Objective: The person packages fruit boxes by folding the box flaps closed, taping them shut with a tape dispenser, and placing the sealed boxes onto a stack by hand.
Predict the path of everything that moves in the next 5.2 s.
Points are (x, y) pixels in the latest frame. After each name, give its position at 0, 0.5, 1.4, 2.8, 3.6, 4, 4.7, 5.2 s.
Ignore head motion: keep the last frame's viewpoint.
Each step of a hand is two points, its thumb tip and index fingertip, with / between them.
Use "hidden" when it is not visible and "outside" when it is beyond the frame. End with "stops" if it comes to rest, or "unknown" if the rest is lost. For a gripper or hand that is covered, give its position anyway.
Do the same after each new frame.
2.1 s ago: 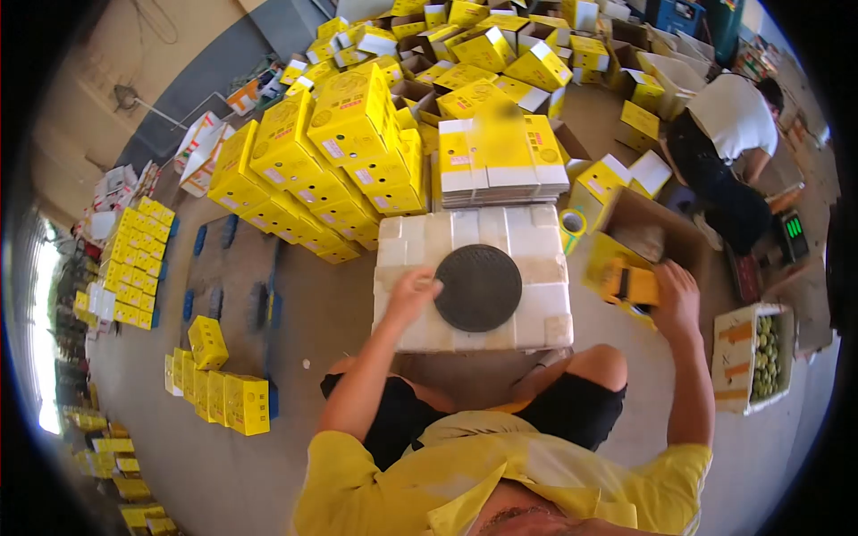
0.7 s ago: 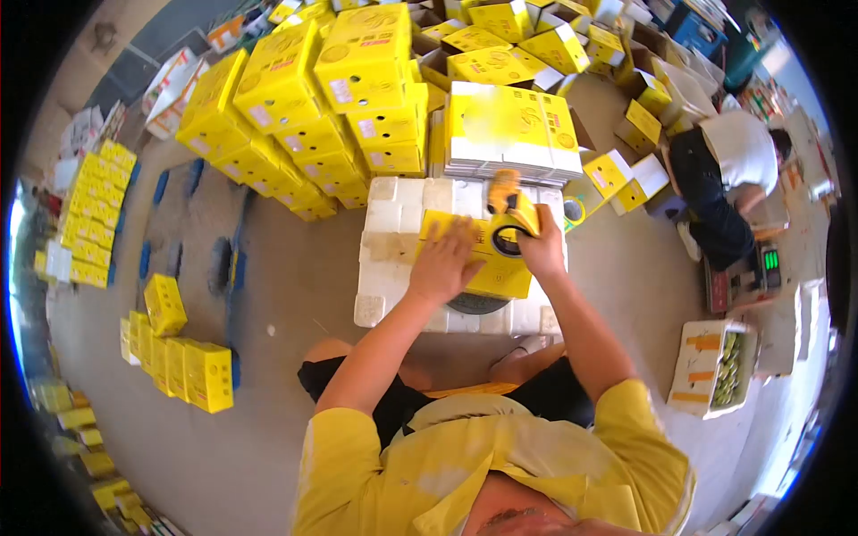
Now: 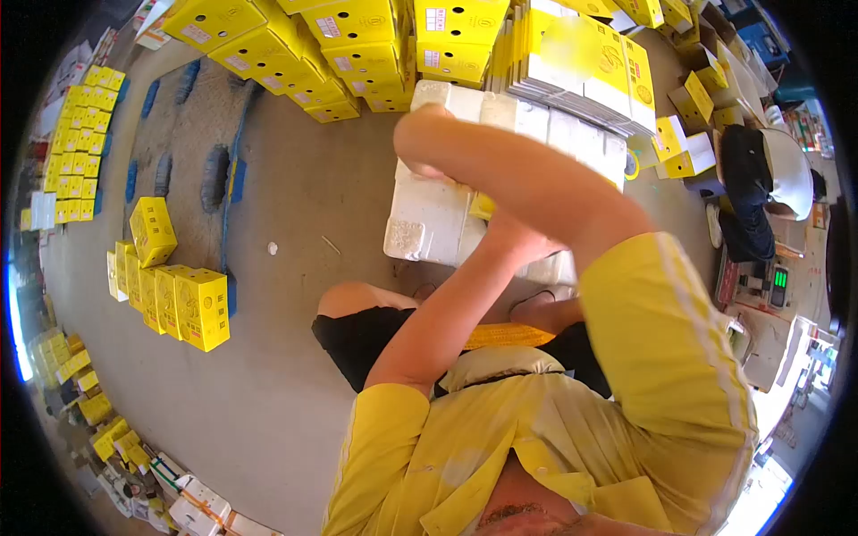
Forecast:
orange tape dispenser with yellow tape roll: (628, 185) (654, 241) (462, 165) (611, 195) (505, 283) (654, 313) (675, 285) (671, 286)
yellow cardboard fruit box: (485, 206) (562, 197) (570, 209) (600, 175) (571, 179) (599, 198) (566, 197) (437, 233)
left hand: (571, 240)/(568, 185) (550, 238)/(556, 205) (543, 284)/(552, 238) (553, 169)/(533, 173) (616, 124)/(580, 90) (573, 216)/(572, 186) (568, 223)/(559, 181) (410, 211)/(367, 196)
right hand: (441, 173)/(435, 160) (656, 259)/(645, 232) (457, 158)/(450, 144) (620, 193)/(610, 177) (513, 264)/(503, 237) (662, 323)/(652, 296) (680, 292)/(673, 273) (676, 292)/(668, 275)

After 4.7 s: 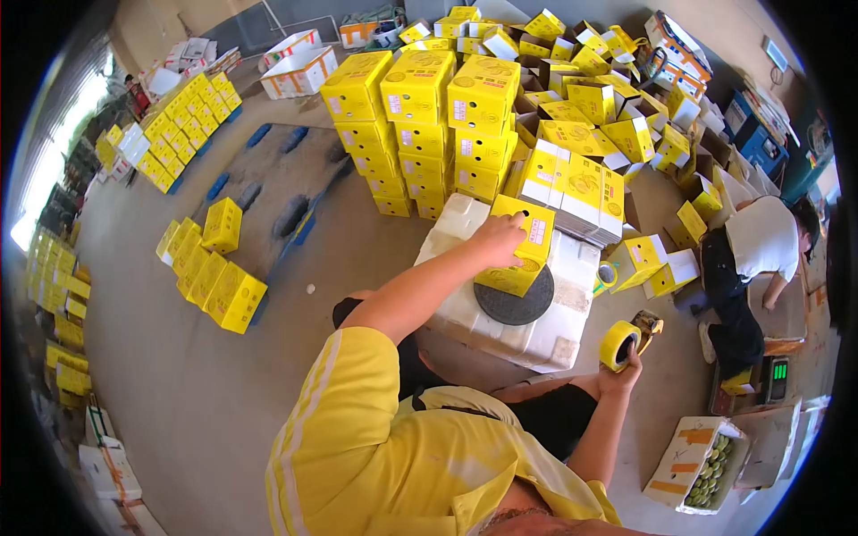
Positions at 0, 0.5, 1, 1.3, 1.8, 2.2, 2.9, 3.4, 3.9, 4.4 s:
orange tape dispenser with yellow tape roll: (627, 340) (623, 341) (525, 320) (511, 321) (512, 344) (505, 327) (499, 336) (622, 319) (620, 343) (607, 315)
yellow cardboard fruit box: (515, 244) (431, 235) (305, 276) (318, 233) (344, 181) (359, 201) stops
yellow cardboard fruit box: (739, 382) (739, 382) (739, 382) (739, 382) (739, 382) (739, 382) (739, 382) (739, 382) (643, 341) (634, 291)
left hand: (520, 268)/(516, 241) (421, 223)/(401, 218) (299, 262)/(292, 271) (308, 226)/(303, 229) (329, 190)/(331, 192) (355, 210)/(355, 218) (375, 283)/(376, 272) (363, 359)/(360, 358) (290, 319)/(285, 319) (526, 312)/(525, 275)
right hand: (631, 344)/(625, 332) (627, 344)/(621, 333) (532, 319)/(525, 314) (514, 322)/(510, 321) (514, 342)/(511, 344) (503, 324)/(506, 330) (500, 334)/(496, 333) (616, 330)/(623, 321) (624, 352)/(631, 345) (622, 329)/(626, 311)

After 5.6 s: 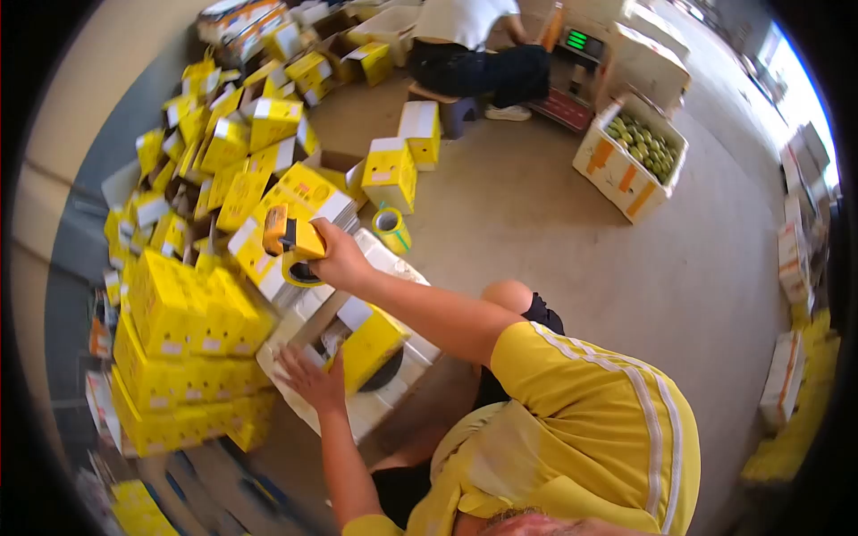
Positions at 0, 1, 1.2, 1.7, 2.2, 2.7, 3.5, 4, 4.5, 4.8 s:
orange tape dispenser with yellow tape roll: (295, 245) (290, 392) (309, 357) (389, 292) (317, 262) (339, 280) (368, 303) (345, 290) (364, 281) (410, 358)
yellow cardboard fruit box: (346, 343) (360, 359) (346, 348) (330, 348) (327, 348) (324, 341) (328, 341) (301, 331) (315, 319) (320, 366)
left hand: (339, 350)/(294, 342) (371, 365)/(343, 342) (379, 366)/(348, 347) (355, 369)/(340, 363) (382, 382)/(340, 368) (370, 378)/(350, 363) (304, 361)/(318, 341) (260, 344)/(272, 333) (323, 318)/(308, 298) (296, 334)/(281, 343)
right hand: (316, 270)/(312, 243) (283, 397)/(278, 389) (323, 360)/(317, 345) (406, 279)/(389, 288) (328, 267)/(317, 256) (327, 406)/(321, 405) (380, 314)/(363, 286) (340, 286)/(338, 277) (358, 268)/(352, 271) (400, 348)/(391, 345)

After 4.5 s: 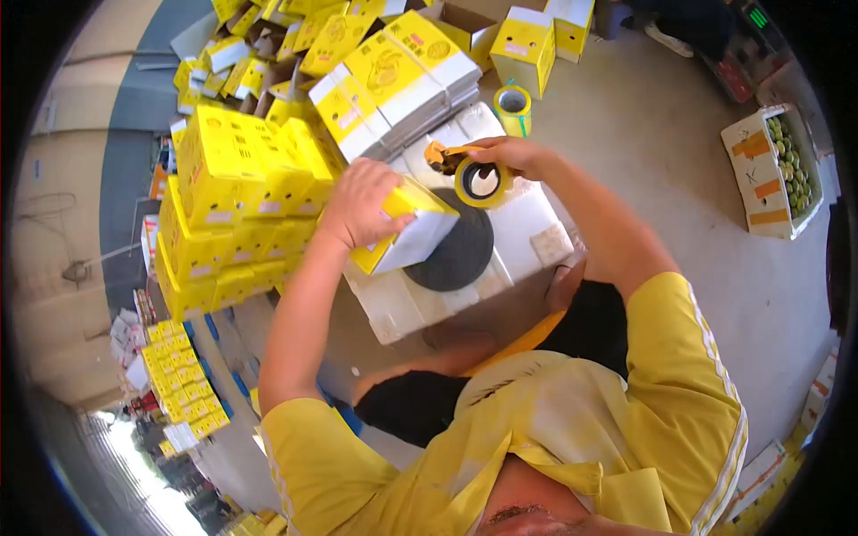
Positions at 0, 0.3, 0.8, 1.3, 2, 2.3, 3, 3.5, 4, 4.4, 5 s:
orange tape dispenser with yellow tape roll: (472, 173) (497, 285) (499, 208) (557, 277) (546, 301) (601, 185) (477, 257) (438, 280) (444, 281) (437, 280) (451, 246)
yellow cardboard fruit box: (399, 225) (391, 280) (469, 310) (466, 234) (439, 248) (410, 247) (284, 388) (240, 324) (269, 295) stops
left hand: (410, 215)/(396, 185) (371, 224)/(350, 226) (485, 314)/(499, 271) (480, 193)/(465, 160) (412, 250)/(398, 233) (451, 242)/(426, 231) (284, 380)/(294, 385) (247, 330)/(252, 327) (269, 296)/(278, 295) (326, 313)/(323, 310) (343, 405)/(347, 400)
right hand: (469, 156)/(459, 156) (491, 272)/(481, 260) (491, 191)/(481, 190) (551, 254)/(537, 246) (550, 294)/(532, 271) (618, 177)/(603, 158) (482, 259)/(473, 232) (441, 284)/(436, 261) (446, 287)/(445, 261) (441, 288)/(437, 264) (455, 254)/(438, 245)

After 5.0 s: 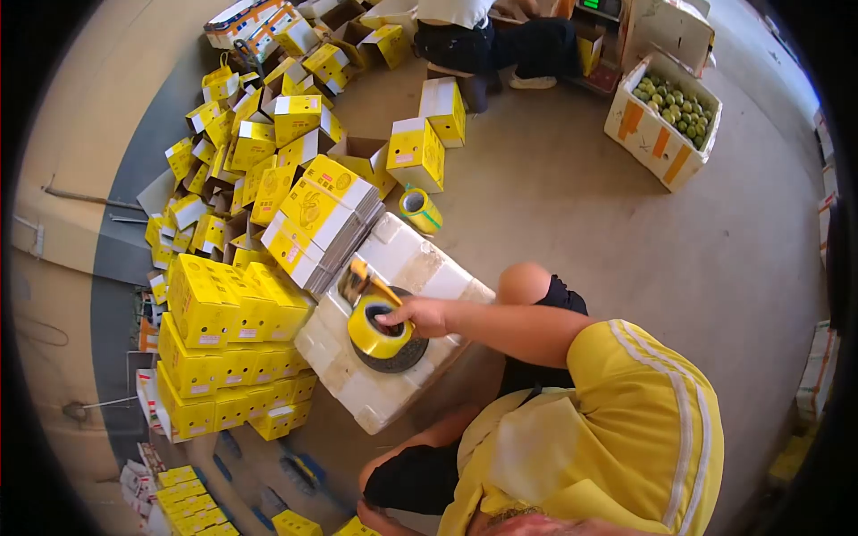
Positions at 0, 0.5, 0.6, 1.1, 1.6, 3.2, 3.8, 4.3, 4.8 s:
orange tape dispenser with yellow tape roll: (375, 315) (426, 235) (425, 236) (432, 240) (415, 246) (420, 256) (417, 306) (415, 341) (416, 338)
left hand: (354, 499)/(358, 495) (371, 445)/(367, 448) (371, 441)/(367, 444) (367, 405)/(364, 408) (353, 415)/(351, 417) (395, 465)/(392, 472) unknown
right hand: (378, 318)/(368, 318) (425, 250)/(414, 252) (424, 250)/(413, 251) (430, 255)/(421, 257) (416, 258)/(413, 260) (420, 268)/(420, 271) unknown

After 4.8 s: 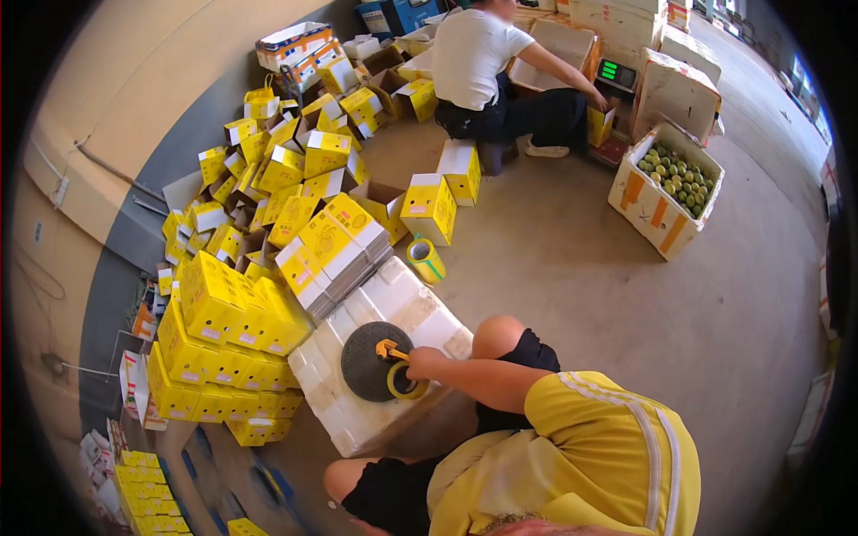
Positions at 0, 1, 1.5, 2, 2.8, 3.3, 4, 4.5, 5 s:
orange tape dispenser with yellow tape roll: (402, 371) (410, 306) (505, 284) (494, 282) (430, 367) (438, 336) (358, 293) (356, 312) hidden
yellow cardboard fruit box: (599, 123) (599, 123) (497, 253) (499, 248) (382, 305) (363, 371) (373, 358) (392, 354) (405, 331)
left hand: (338, 516)/(347, 520) (332, 505)/(343, 511) (334, 498)/(348, 505) (313, 524)/(324, 525) (372, 369)/(336, 361) (345, 408)/(306, 392) (369, 365)/(327, 351) (375, 370)/(349, 352) (371, 369)/(353, 352)
right hand: (414, 375)/(418, 372) (412, 318)/(403, 295) (516, 285)/(507, 271) (506, 273)/(495, 267) (423, 338)/(410, 343) (445, 344)/(435, 322) (368, 304)/(371, 278) (362, 320)/(361, 302) (316, 410)/(313, 409)

